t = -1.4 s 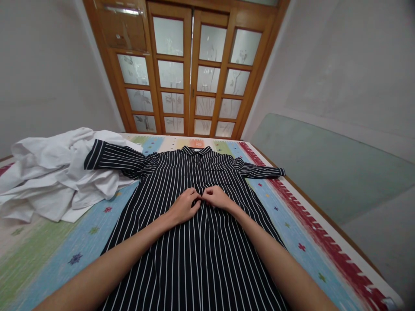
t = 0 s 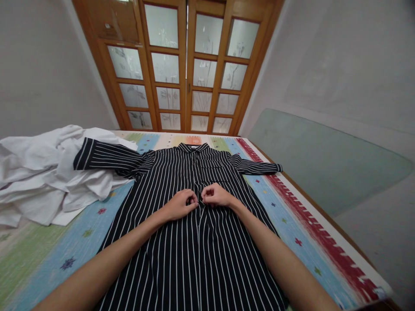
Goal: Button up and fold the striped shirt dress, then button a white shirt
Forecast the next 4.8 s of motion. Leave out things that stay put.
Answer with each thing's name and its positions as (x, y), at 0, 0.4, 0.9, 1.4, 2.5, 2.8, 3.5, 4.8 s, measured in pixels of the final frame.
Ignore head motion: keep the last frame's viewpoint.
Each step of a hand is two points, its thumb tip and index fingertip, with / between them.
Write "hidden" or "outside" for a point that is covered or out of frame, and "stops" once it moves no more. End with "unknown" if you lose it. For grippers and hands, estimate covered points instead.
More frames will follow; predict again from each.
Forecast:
left hand: (197, 204)/(197, 205) (199, 201)/(199, 202) (199, 200)/(197, 198) stops

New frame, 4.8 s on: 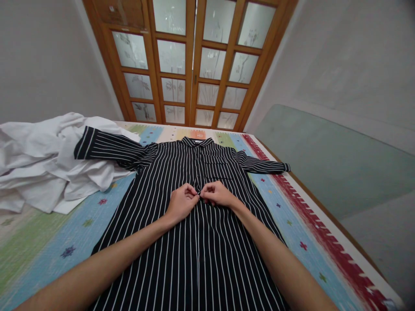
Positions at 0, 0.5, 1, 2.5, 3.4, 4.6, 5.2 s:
left hand: (199, 197)/(195, 195) (198, 198)/(199, 198) (198, 199)/(200, 198) (197, 197)/(199, 197) (195, 196)/(197, 196) (192, 223)/(204, 220) (195, 221)/(202, 213)
right hand: (201, 196)/(202, 198) (201, 196)/(202, 197) (200, 195)/(201, 197) (203, 197)/(203, 197) (202, 194)/(203, 196) (200, 226)/(206, 230) (202, 216)/(203, 219)

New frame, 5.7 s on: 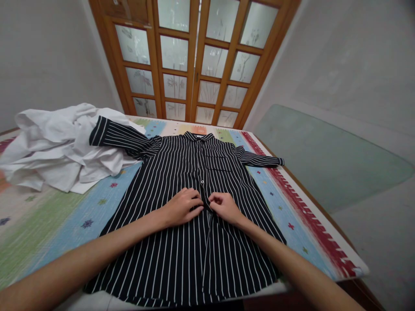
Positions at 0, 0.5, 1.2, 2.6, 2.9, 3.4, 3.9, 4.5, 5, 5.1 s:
left hand: (201, 208)/(205, 207) (204, 203)/(204, 206) (205, 205)/(203, 207) (206, 204)/(203, 206) (206, 203)/(203, 206) (206, 204)/(202, 205) (205, 205)/(199, 196) (202, 205)/(198, 201) (196, 221)/(201, 220) (198, 229)/(203, 226)
right hand: (210, 205)/(209, 206) (211, 206)/(208, 207) (206, 203)/(206, 207) (203, 207)/(203, 206) (204, 207)/(204, 206) (203, 208)/(205, 206) (206, 205)/(205, 208) (207, 205)/(206, 206) (209, 210)/(202, 205) (211, 214)/(205, 208)

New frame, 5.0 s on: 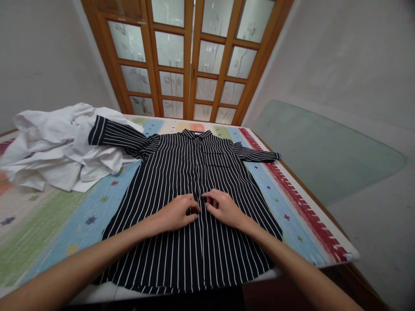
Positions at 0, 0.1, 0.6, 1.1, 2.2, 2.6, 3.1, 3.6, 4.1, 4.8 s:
left hand: (196, 216)/(201, 214) (197, 222)/(203, 219) (197, 225)/(209, 228) (207, 234)/(208, 232) (204, 210)/(204, 210) (203, 210)/(200, 207) (204, 210)/(202, 213) (203, 211)/(201, 212) (203, 211)/(200, 212) (199, 218)/(199, 216)
right hand: (208, 204)/(201, 200) (210, 208)/(204, 203) (209, 232)/(213, 236) (210, 228)/(213, 233) (205, 209)/(207, 209) (205, 208)/(205, 210) (203, 213)/(204, 213) (204, 213)/(204, 213) (204, 213)/(204, 213) (207, 216)/(209, 218)

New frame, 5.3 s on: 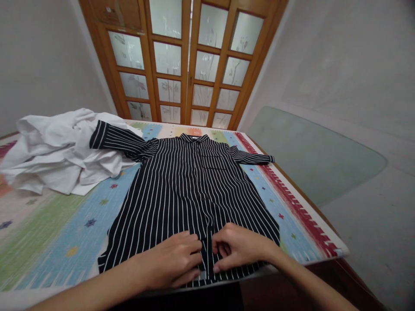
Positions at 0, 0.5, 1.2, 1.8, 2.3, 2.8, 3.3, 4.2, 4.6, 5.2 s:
left hand: (198, 272)/(195, 269) (195, 289)/(198, 286) (163, 181)/(162, 171) (176, 161)/(174, 155) (193, 159)/(189, 151) (192, 147)/(188, 143) (186, 139)/(185, 140) (180, 134)/(183, 134) (185, 132)/(185, 131) (187, 133)/(187, 127)
right hand: (216, 272)/(216, 258) (213, 279)/(214, 274) (203, 281)/(208, 280) (190, 170)/(188, 169) (196, 153)/(197, 148) (200, 145)/(201, 144) (200, 143)/(205, 141) (203, 142)/(205, 139) (203, 144)/(206, 141) (210, 144)/(220, 144)

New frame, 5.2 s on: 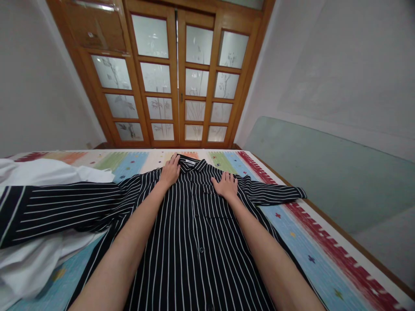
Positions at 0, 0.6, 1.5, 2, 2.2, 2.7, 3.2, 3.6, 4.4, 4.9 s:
left hand: (179, 166)/(180, 156) (175, 176)/(170, 170) (173, 179)/(173, 177) (171, 179)/(171, 178) (171, 179)/(172, 178) (175, 180)/(175, 179) (176, 179)/(174, 173) (174, 178)/(175, 178) (179, 177)/(176, 173) (178, 171)/(175, 173)
right hand: (213, 177)/(225, 173) (214, 177)/(229, 175) (212, 182)/(211, 175) (210, 181)/(211, 176) (209, 181)/(210, 174) (209, 181)/(209, 178) (202, 177)/(208, 176) (203, 177)/(206, 177) (204, 176)/(209, 172) (201, 176)/(209, 168)

